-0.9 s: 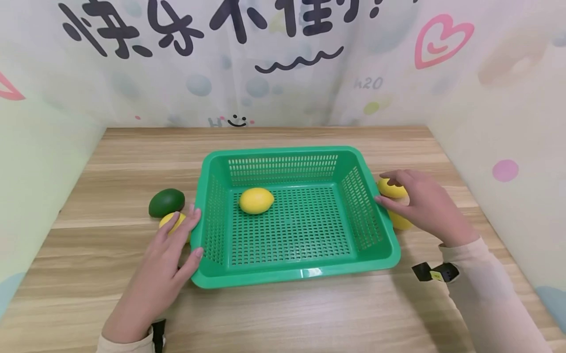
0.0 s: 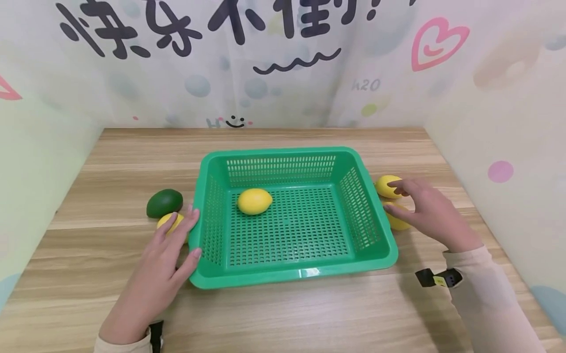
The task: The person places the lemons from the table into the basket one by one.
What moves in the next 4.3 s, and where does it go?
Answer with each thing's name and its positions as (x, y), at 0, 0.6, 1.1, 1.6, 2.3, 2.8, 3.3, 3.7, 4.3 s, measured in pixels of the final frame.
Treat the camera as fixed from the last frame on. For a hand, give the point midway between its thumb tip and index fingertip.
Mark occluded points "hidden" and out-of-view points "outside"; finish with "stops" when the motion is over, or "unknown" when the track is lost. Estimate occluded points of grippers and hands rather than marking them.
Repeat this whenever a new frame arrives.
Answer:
yellow lemon: (397, 218) (397, 218) (397, 218) (398, 216) (400, 215) (406, 209) (407, 207) (407, 204) (411, 199)
right hand: (386, 198) (389, 207) (389, 215) (390, 217) (394, 215) (402, 209) (403, 206) (403, 203) (405, 199)

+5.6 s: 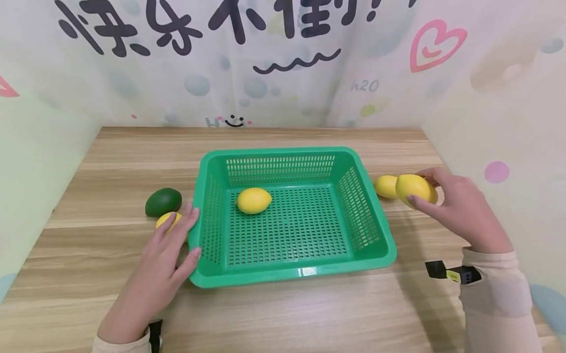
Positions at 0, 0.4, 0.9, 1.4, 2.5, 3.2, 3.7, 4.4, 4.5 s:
yellow lemon: (415, 190) (416, 188) (413, 184) (411, 181) (406, 178) (397, 177) (390, 175) (381, 172) (380, 172)
right hand: (411, 189) (411, 187) (410, 182) (409, 179) (403, 178) (392, 175) (386, 172) (375, 171) (373, 170)

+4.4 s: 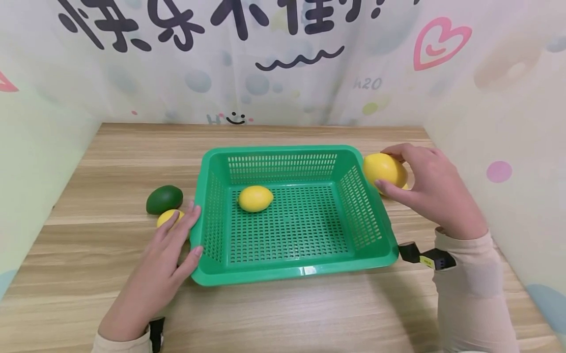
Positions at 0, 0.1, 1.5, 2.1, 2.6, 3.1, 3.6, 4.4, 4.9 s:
yellow lemon: (385, 172) (383, 171) (373, 172) (364, 171) (353, 171) (338, 171) (328, 173) (311, 174) (299, 179)
right hand: (378, 170) (376, 169) (366, 171) (357, 169) (348, 170) (334, 170) (324, 171) (307, 173) (295, 177)

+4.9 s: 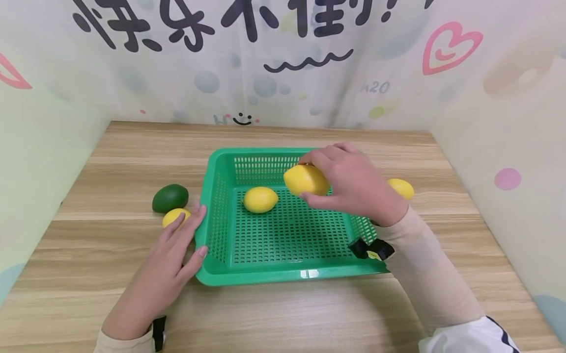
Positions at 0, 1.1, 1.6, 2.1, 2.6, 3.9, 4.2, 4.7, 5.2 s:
yellow lemon: (305, 181) (287, 194) (282, 199) (275, 206) (271, 210) (269, 218) (269, 218) (266, 216) (266, 221)
right hand: (301, 179) (282, 194) (277, 197) (271, 204) (269, 209) (265, 217) (265, 217) (262, 215) (262, 222)

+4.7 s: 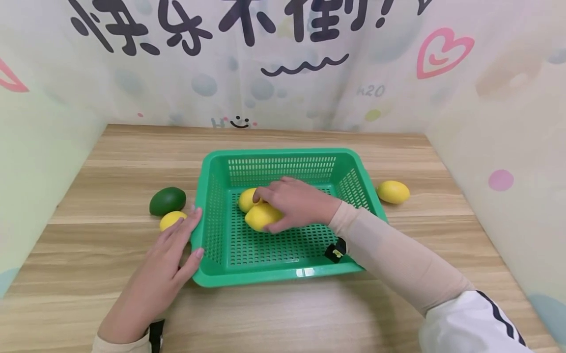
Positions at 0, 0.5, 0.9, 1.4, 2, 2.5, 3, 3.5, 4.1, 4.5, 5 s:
right hand: (260, 217) (260, 224) (260, 227) (268, 226) (274, 219) (323, 199) (387, 190) (401, 196) (398, 199) stops

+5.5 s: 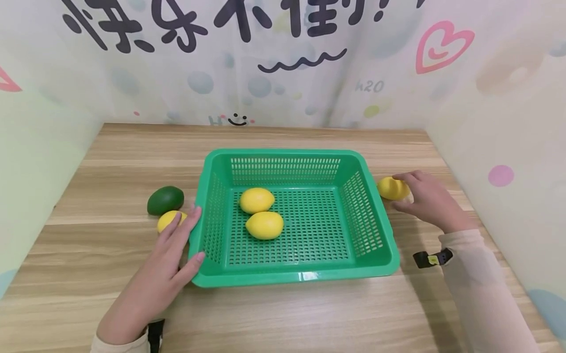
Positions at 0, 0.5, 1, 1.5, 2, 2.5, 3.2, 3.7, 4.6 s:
yellow lemon: (394, 188) (392, 186) (392, 186) (396, 180) (404, 174) (406, 170) (408, 162) (404, 162) (394, 147)
right hand: (392, 192) (391, 190) (392, 188) (395, 182) (404, 176) (406, 172) (408, 165) (403, 164) (392, 149)

